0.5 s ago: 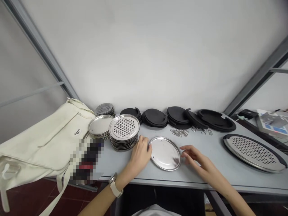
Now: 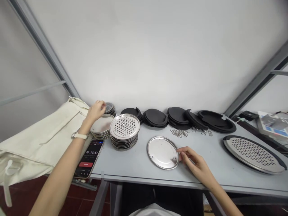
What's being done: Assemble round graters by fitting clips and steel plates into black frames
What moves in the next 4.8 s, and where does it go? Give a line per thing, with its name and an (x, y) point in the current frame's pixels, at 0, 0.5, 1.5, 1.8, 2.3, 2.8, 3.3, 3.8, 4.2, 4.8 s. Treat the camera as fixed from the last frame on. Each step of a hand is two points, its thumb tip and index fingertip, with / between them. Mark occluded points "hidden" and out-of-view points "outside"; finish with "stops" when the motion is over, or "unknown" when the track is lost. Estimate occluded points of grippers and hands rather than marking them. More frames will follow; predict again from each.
flat perforated steel disc: (106, 107) (106, 107) (125, 96) (180, 164) (179, 157) (169, 153) (163, 152) stops
left hand: (106, 107)/(107, 106) (105, 109)/(105, 110) (118, 107)/(121, 105) (178, 179)/(173, 175) (158, 149)/(163, 146) (153, 142)/(156, 141) (151, 144)/(157, 142) stops
right hand: (181, 153)/(177, 153) (180, 154)/(177, 154) (182, 152)/(178, 149) (194, 146)/(184, 145) (188, 145)/(185, 144) (183, 146)/(178, 148) (175, 154)/(171, 146) (172, 159)/(168, 147) stops

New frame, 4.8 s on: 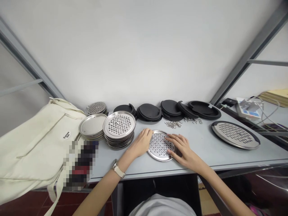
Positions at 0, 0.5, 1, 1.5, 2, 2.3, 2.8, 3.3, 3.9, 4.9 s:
left hand: (146, 140)/(155, 136) (147, 139)/(155, 137) (148, 139)/(154, 137) (148, 139)/(155, 137) (150, 136)/(152, 137) (165, 152)/(163, 141) (167, 167)/(164, 138) (166, 170)/(165, 137) (165, 168)/(165, 137) (165, 169)/(166, 139)
right hand: (169, 151)/(164, 140) (163, 162)/(155, 155) (162, 163)/(154, 155) (164, 159)/(156, 152) (173, 143)/(172, 138) (164, 133)/(160, 130) (167, 138)/(163, 137) (167, 138)/(164, 138) (168, 136)/(166, 133) (166, 138)/(167, 142)

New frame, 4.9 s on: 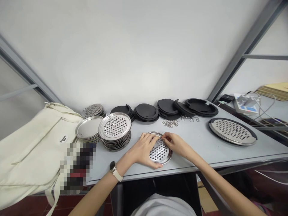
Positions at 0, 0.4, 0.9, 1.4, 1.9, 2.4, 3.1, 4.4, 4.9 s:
left hand: (161, 169)/(162, 139) (162, 170)/(162, 140) (163, 169)/(162, 141) (162, 170)/(163, 143) (163, 170)/(162, 141) (163, 169)/(163, 141) (157, 169)/(149, 133) (157, 169)/(152, 136) (164, 171)/(163, 135)
right hand: (163, 138)/(163, 141) (161, 136)/(164, 144) (165, 134)/(163, 136) (161, 141)/(162, 136) (162, 139)/(163, 135) (163, 139)/(162, 135) (163, 139)/(162, 134) (166, 138)/(163, 137) (166, 137)/(163, 138)

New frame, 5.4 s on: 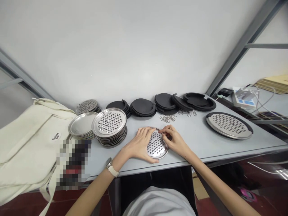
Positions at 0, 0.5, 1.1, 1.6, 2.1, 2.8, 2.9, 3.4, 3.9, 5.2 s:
rimmed perforated steel plate: (109, 122) (109, 122) (109, 122) (109, 122) (109, 122) (109, 122) (109, 122) (109, 123) (108, 122) (108, 114)
left hand: (159, 164)/(159, 130) (159, 165)/(159, 133) (159, 162)/(160, 133) (158, 160)/(154, 127) (158, 157)/(151, 125) (157, 157)/(152, 126) (154, 150)/(151, 126) (118, 135)/(117, 132) (117, 134)/(117, 133) (100, 127)/(98, 126)
right hand: (163, 135)/(159, 134) (164, 136)/(159, 135) (161, 135)/(157, 133) (160, 135)/(158, 132) (162, 133)/(161, 132) (163, 131)/(163, 128) (166, 129)/(164, 128) (166, 131)/(165, 129) (166, 131)/(164, 130) (165, 132)/(162, 132)

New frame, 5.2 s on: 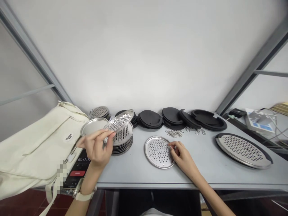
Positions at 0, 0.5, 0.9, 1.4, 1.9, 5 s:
rimmed perforated steel plate: (120, 122) (163, 149) (164, 148) (161, 149) (159, 150) (158, 147)
left hand: (113, 133)/(111, 132) (148, 139)/(148, 142) (147, 143)/(141, 141) (143, 149)/(142, 146) (144, 151)/(145, 148) unknown
right hand: (171, 147)/(168, 146) (183, 144)/(177, 156) (175, 144)/(174, 138) (171, 146)/(171, 138) (170, 147)/(169, 140) (161, 153)/(155, 147)

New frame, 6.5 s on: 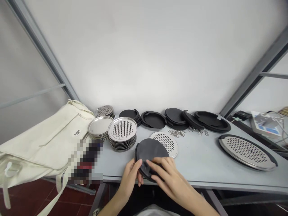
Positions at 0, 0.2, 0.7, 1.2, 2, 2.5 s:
plain round steel plate: (163, 146) (163, 146) (163, 146) (163, 147) (180, 153) (171, 156)
rimmed perforated steel plate: (164, 144) (164, 144) (164, 144) (164, 145) (180, 150) (170, 153)
round black plastic frame: (152, 158) (149, 167) (145, 166) (144, 166) (161, 154) (161, 155)
left hand: (143, 159)/(143, 167) (135, 156)/(133, 169) (133, 153)/(129, 168) (133, 153)/(129, 168) (151, 144)/(145, 151) (148, 142)/(147, 147)
right hand: (156, 174)/(148, 161) (177, 147)/(173, 141) (171, 146)/(175, 140) (170, 142)/(172, 143) (193, 145)/(191, 141) (179, 153)/(180, 146)

